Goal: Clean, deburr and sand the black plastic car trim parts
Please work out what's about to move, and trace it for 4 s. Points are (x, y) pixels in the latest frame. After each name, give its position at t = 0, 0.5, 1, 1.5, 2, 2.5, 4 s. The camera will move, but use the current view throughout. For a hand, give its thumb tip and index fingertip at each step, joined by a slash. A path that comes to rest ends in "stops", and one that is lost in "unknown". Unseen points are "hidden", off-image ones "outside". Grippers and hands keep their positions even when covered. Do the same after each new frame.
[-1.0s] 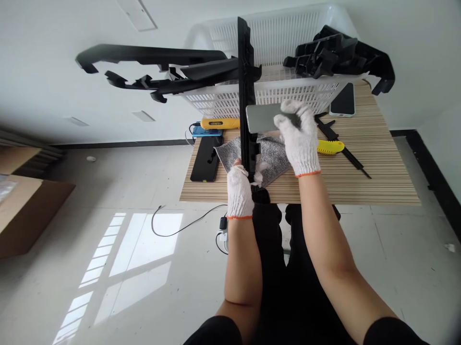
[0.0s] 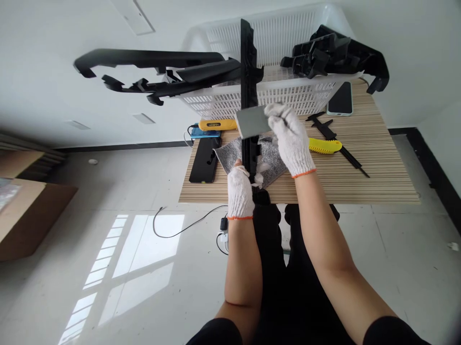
long black plastic trim part: (249, 98) (256, 99) (256, 99) (257, 98) (253, 94) (266, 95) (262, 94)
gray and white sanding block: (258, 120) (255, 129) (255, 130) (252, 131) (265, 115) (269, 134) (259, 127)
left hand: (243, 161)/(258, 161) (243, 158)/(261, 164) (243, 155)/(259, 164) (243, 158)/(260, 164) (264, 160)/(264, 164) (257, 155)/(258, 168) (264, 158)/(264, 167)
right hand: (268, 121)/(264, 120) (264, 124)/(260, 125) (268, 124)/(263, 125) (265, 125)/(258, 127) (272, 116)/(270, 106) (270, 131)/(278, 133) (268, 127)/(269, 103)

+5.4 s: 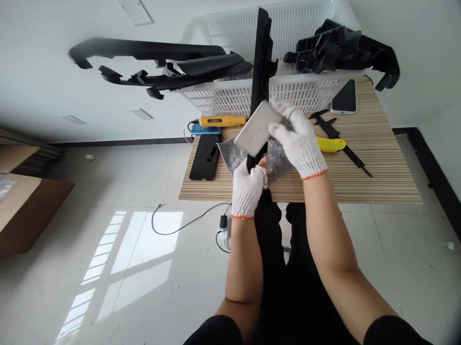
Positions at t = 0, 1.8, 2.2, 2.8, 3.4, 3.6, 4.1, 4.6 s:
gray and white sanding block: (258, 128) (263, 123) (272, 119) (287, 104) (265, 127) (268, 120) (261, 130) (254, 144)
left hand: (268, 157)/(267, 167) (269, 160)/(268, 168) (269, 159)/(271, 167) (270, 159)/(270, 169) (272, 161)/(270, 167) (273, 161)/(270, 168) (272, 161)/(270, 169) (266, 168)/(265, 179)
right hand: (268, 127)/(267, 105) (256, 127)/(253, 90) (268, 121)/(270, 97) (282, 109)/(290, 82) (266, 127)/(266, 106) (270, 124)/(268, 103) (264, 129)/(263, 106) (251, 162)/(255, 115)

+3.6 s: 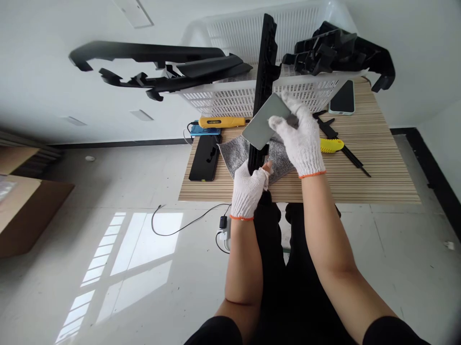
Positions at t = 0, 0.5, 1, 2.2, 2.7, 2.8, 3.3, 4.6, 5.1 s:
long black plastic trim part: (264, 91) (263, 92) (261, 94) (255, 95) (254, 96) (255, 95) (253, 95) (248, 96) (247, 94)
gray and white sanding block: (267, 121) (260, 131) (252, 145) (252, 145) (252, 137) (252, 136) (248, 143) (283, 114) (271, 112)
left hand: (271, 162)/(269, 168) (271, 162)/(269, 169) (265, 169)/(264, 180) (266, 167)/(264, 173) (268, 161)/(266, 165) (267, 161)/(265, 166) (262, 167)/(264, 167) (266, 160)/(264, 158) (264, 160)/(265, 159)
right hand: (268, 125)/(266, 104) (263, 130)/(261, 107) (249, 162)/(254, 117) (254, 158)/(253, 114) (256, 146)/(263, 110) (256, 150)/(261, 113) (247, 160)/(242, 114) (273, 113)/(281, 105) (268, 114)/(275, 114)

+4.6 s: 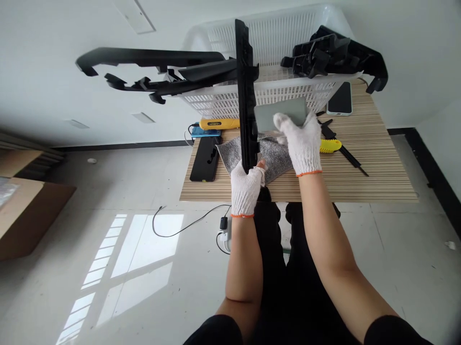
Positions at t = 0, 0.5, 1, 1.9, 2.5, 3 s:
gray and white sanding block: (281, 115) (269, 114) (269, 124) (269, 123) (269, 121) (267, 124)
right hand: (271, 115)/(279, 107) (267, 115)/(273, 115) (280, 113)/(284, 119) (272, 132)/(275, 122) (274, 132)/(274, 121) (270, 133)/(272, 122)

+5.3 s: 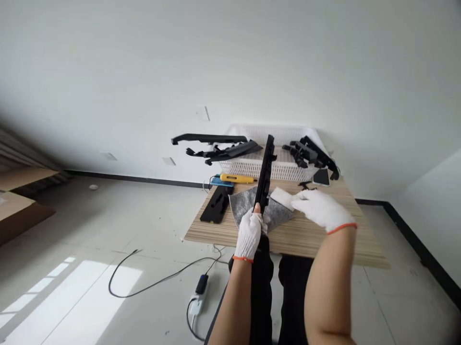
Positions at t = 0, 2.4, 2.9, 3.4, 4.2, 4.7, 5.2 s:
gray and white sanding block: hidden (277, 199) (277, 199) (277, 199) (290, 184) (272, 188) (269, 184)

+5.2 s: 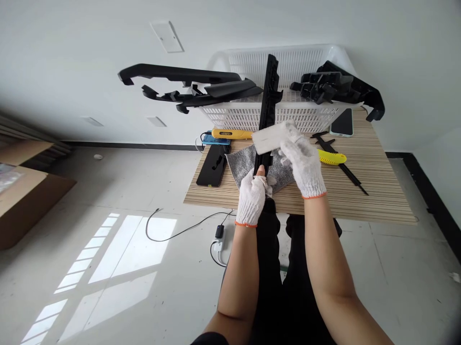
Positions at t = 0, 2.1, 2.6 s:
gray and white sanding block: (272, 138) (275, 118) (276, 116)
right hand: (283, 141)/(281, 122) (293, 118)/(291, 107) (287, 122)/(287, 120)

